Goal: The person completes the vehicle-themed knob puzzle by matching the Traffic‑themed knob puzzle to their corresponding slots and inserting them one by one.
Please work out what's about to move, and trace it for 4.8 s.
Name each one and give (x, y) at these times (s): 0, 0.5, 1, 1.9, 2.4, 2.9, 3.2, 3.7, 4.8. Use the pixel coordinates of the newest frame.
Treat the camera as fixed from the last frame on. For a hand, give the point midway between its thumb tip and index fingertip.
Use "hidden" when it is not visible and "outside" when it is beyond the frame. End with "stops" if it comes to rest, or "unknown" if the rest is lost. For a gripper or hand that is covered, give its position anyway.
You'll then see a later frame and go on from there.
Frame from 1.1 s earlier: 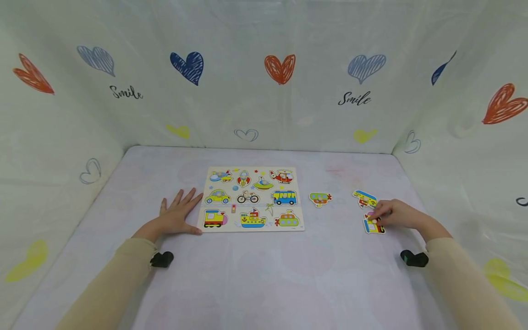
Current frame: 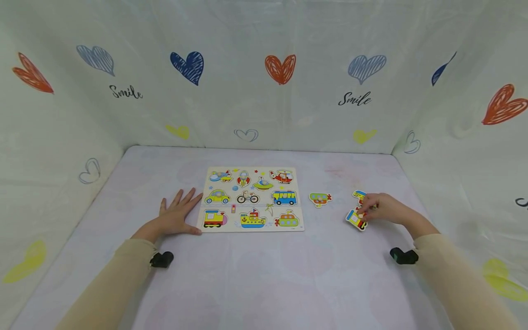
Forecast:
train puzzle piece: (357, 219) (345, 217) (323, 215) (277, 218) (252, 221) (233, 220) (223, 218) (214, 219) (213, 219)
right hand: (360, 219) (348, 217) (324, 217) (276, 221) (251, 224) (230, 223) (219, 220) (209, 221) (209, 222)

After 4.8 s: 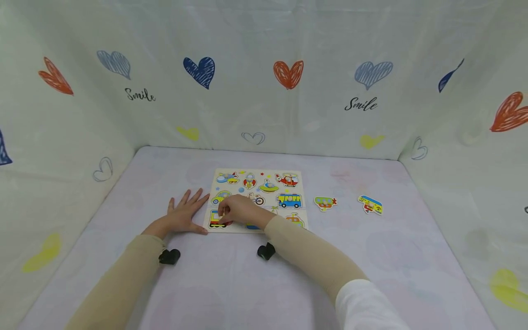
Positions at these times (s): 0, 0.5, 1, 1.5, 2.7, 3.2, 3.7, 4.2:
right hand: (215, 222) (219, 223) (236, 221) (267, 217) (349, 206) (364, 204) (368, 208) (371, 209)

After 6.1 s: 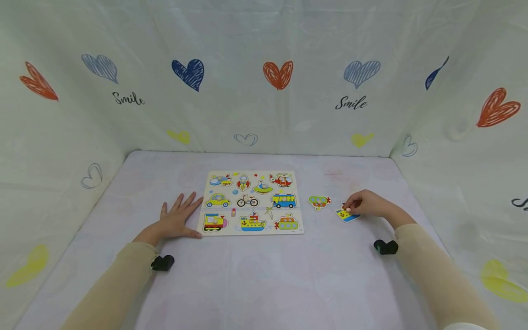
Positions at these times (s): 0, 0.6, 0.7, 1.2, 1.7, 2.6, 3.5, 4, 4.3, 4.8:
ship puzzle piece: (349, 214) (347, 213) (346, 213) (343, 210) (325, 212) (289, 214) (261, 220) (253, 222) stops
right hand: (348, 213) (346, 212) (345, 212) (344, 209) (324, 211) (287, 214) (258, 220) (249, 222) stops

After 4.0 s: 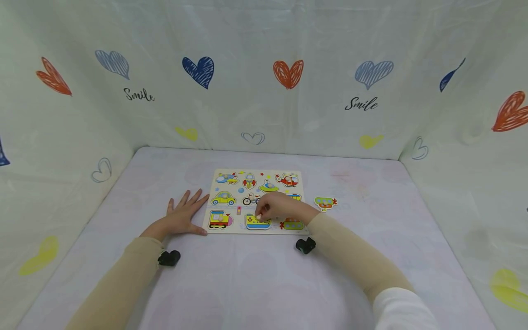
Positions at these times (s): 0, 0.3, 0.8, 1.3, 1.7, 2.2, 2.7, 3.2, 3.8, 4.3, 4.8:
right hand: (255, 221) (253, 221) (254, 223) (254, 223) (255, 222) (259, 219) (276, 214) (296, 208) (318, 202) (325, 206) (323, 208)

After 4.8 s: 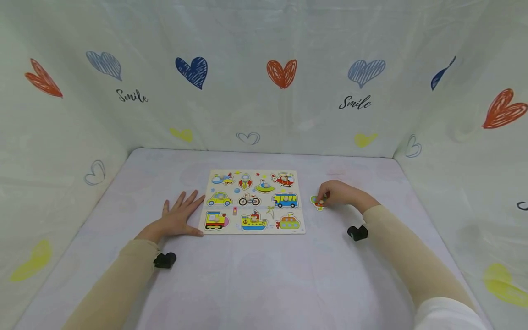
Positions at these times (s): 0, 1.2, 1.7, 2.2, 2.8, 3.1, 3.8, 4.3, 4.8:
submarine puzzle piece: (319, 202) (322, 215) (322, 215) (322, 215) (312, 215) (304, 217) (289, 223) stops
right hand: (319, 207) (318, 215) (319, 214) (319, 214) (310, 214) (302, 217) (289, 225) (285, 224) (284, 225)

